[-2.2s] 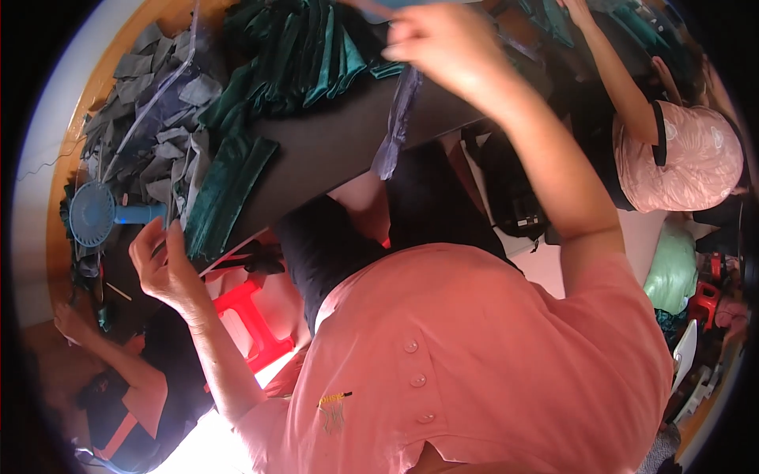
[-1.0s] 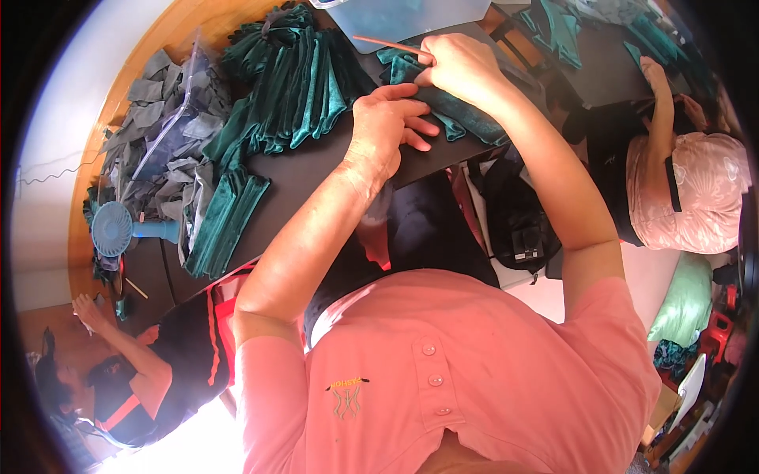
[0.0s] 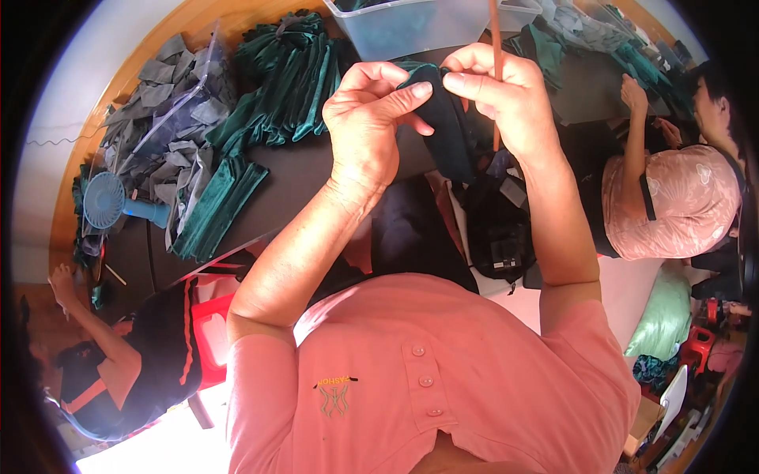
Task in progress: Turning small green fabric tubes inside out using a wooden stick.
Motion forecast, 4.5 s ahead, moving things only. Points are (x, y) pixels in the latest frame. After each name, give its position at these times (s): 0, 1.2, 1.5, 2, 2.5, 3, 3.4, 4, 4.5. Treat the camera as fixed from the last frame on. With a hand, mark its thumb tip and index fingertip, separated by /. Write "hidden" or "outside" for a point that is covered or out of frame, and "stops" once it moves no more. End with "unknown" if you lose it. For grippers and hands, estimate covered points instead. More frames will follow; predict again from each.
wooden stick: (497, 65) (483, 150) (482, 177) (480, 207) (478, 226) (430, 193) (369, 151) (319, 117) hidden
green velvet fabric tube: (444, 116) hidden hidden hidden (397, 263) (368, 251) (326, 229) (267, 208) (220, 197)
left hand: (418, 86)/(408, 74) (434, 132)/(446, 136) (435, 251)/(442, 231) (405, 281)/(419, 272) (388, 251)/(386, 243) (356, 250)/(364, 238) (272, 219)/(344, 233) (243, 254)/(264, 266) (192, 231)/(198, 235)
right hand: (449, 80)/(445, 76) (411, 81)/(420, 87) (449, 139)/(454, 146) (463, 228)/(462, 224) (457, 249)/(455, 248) (400, 221)/(368, 206) (320, 154)/(328, 155) (278, 127)/(289, 130) (236, 152)/(243, 145)

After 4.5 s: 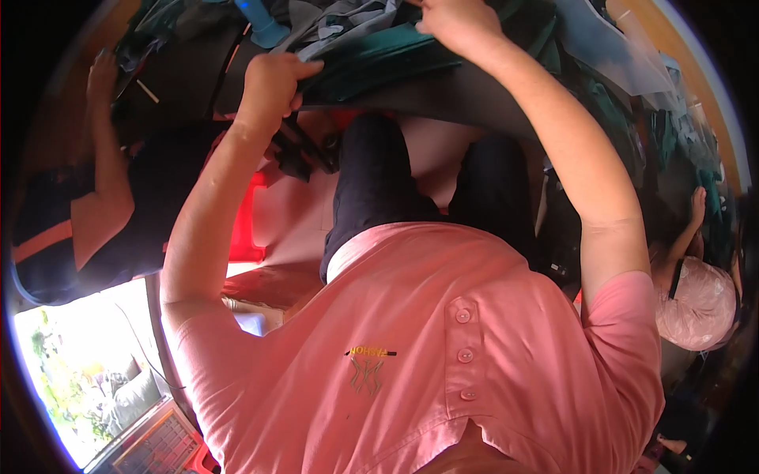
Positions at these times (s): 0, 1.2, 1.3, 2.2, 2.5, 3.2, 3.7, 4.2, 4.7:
wooden stick: hidden (626, 149) (628, 151) (689, 226) (679, 230) (701, 236) (655, 137) (613, 157) (542, 182)
green velvet fabric tube: hidden (587, 112) (593, 116) (630, 144) (635, 150) (593, 161) (580, 134) (549, 107) (510, 74)
left hand: (308, 69)/(310, 76) (572, 92)/(572, 78) (578, 91)/(578, 79) (588, 88)/(591, 82) (598, 94)/(602, 87) (501, 138)/(502, 128) (527, 185)/(530, 165) (539, 90)/(539, 84) (496, 105)/(490, 101)
right hand: (422, 25)/(429, 24) (614, 163)/(621, 162) (615, 164)/(621, 165) (654, 184)/(673, 175) (653, 196)/(668, 195) (651, 186)/(674, 170) (617, 112)/(618, 94) (616, 63)/(610, 62) (549, 172)/(529, 188)

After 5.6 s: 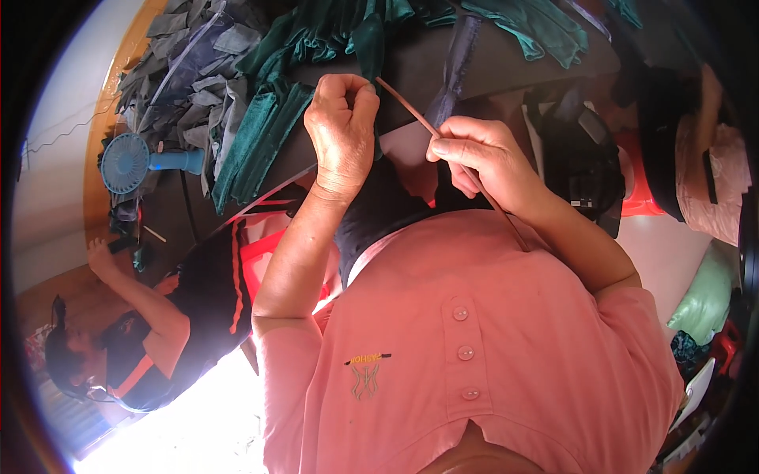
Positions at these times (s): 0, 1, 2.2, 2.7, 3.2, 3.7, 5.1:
wooden stick: (457, 156) (457, 113) hidden hidden hidden hidden hidden
green velvet fabric tube: (371, 59) (398, 88) (434, 151) (432, 172) (434, 174) (436, 175) (443, 170)
left hand: (365, 90)/(361, 92) (372, 94)/(368, 90) (397, 116)/(395, 100) (407, 132)/(398, 113) (408, 136)/(404, 126) (412, 136)/(408, 119) (427, 135)/(424, 115)
right hand: (436, 143)/(437, 162) (453, 133)/(453, 124) (474, 170)/(464, 130) (469, 185)/(455, 155) (475, 187)/(458, 155) (472, 186)/(455, 160) (477, 183)/(464, 156)

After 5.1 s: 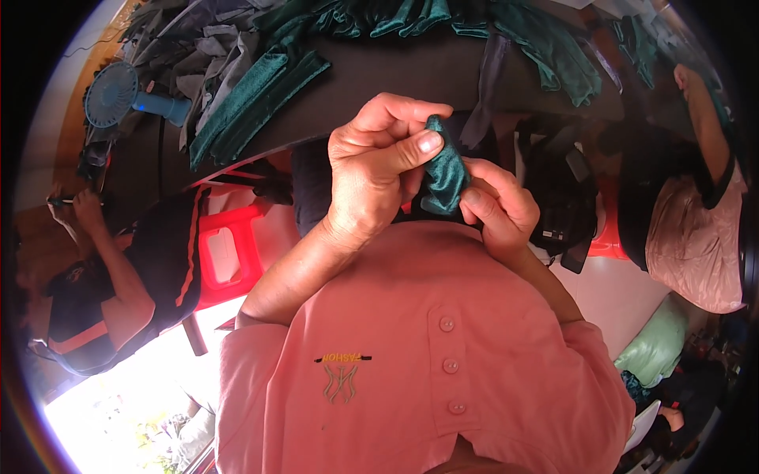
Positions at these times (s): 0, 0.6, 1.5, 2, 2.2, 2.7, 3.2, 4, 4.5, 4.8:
wooden stick: hidden hidden (379, 57) (402, 37) (378, 25) (312, 13) (277, 11) (574, 63) (532, 115) (600, 60)
green velvet fabric tube: (444, 169) (445, 157) (357, 167) (357, 186) (342, 168) (221, 105) (255, 94) hidden hidden hidden
green velvet fabric tube: hidden hidden hidden hidden hidden hidden hidden (574, 84) (546, 66) (535, 44)
left hand: (438, 132)/(440, 112) (431, 127)/(431, 123) (375, 133)/(367, 126) (381, 132)/(381, 125) (372, 144)/(364, 133) (200, 131)/(198, 123) (200, 132)/(196, 125) (566, 80)/(560, 80) (543, 41)/(548, 46) (531, 17)/(544, 16)
right hand: (468, 192)/(462, 162) (469, 181)/(471, 151) (379, 130)/(330, 82) (391, 135)/(362, 92) (341, 68)/(326, 55) (268, 24)/(267, 26) (323, 40)/(330, 33) (587, 91)/(595, 87) (555, 119)/(563, 114) (575, 93)/(577, 94)

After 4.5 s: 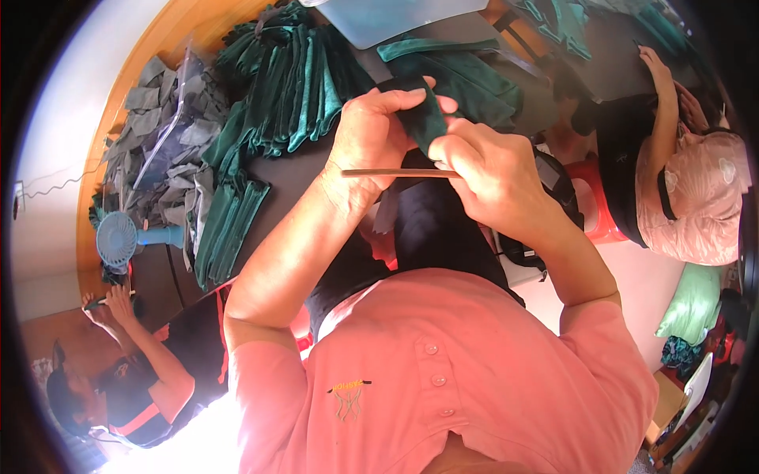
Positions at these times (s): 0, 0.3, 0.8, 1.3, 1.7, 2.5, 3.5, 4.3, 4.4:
wooden stick: (421, 173) (467, 79) (481, 32) (503, 61) (467, 43) (362, 88) (377, 74) (529, 6) (544, 14)
green velvet fabric tube: (422, 115) (390, 108) (362, 180) (353, 191) (389, 135) (308, 218) (284, 232) stops
left hand: (416, 85)/(430, 82) (386, 76)/(404, 61) (407, 120)/(422, 102) (400, 162)/(406, 138) (363, 181)/(387, 150) (289, 249)/(290, 238) (292, 232)/(289, 220) (457, 63)/(456, 49) (458, 78)/(455, 58)
right hand: (450, 162)/(450, 158) (451, 132)/(458, 129) (410, 83)/(404, 77) (430, 49)/(429, 34) (425, 51)/(449, 59) (364, 136)/(363, 114) (421, 95)/(416, 85) (479, 41)/(481, 9) (456, 47)/outside

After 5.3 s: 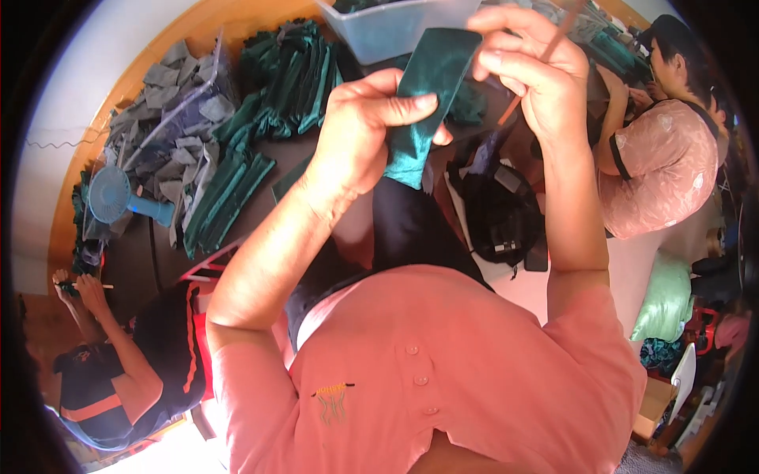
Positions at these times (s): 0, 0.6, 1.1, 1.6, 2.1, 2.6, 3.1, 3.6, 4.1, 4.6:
wooden stick: (543, 59) (498, 87) (484, 99) (511, 96) (507, 95) (500, 88) (463, 76) (427, 92) (439, 110) (446, 146)
green velvet fabric tube: (425, 104) (435, 110) (421, 106) (399, 117) (379, 140) (382, 147) (363, 163) (370, 186) (379, 170) (386, 135)
left hand: (433, 98)/(440, 97) (403, 125)/(427, 100) (392, 110)/(396, 95) (329, 132)/(331, 116) (311, 158)/(315, 149) (320, 183)/(325, 170) (370, 193)/(360, 159) (363, 175)/(363, 152) (366, 154)/(357, 146) (391, 144)/(393, 133)
right hand: (489, 46)/(479, 20) (464, 89)/(459, 79) (450, 118)/(455, 109) (466, 108)/(465, 92) (445, 118)/(442, 88) (429, 112)/(423, 83) (378, 152)/(370, 113) (372, 163)/(360, 129) (386, 144)/(380, 123) (401, 83)/(399, 76)

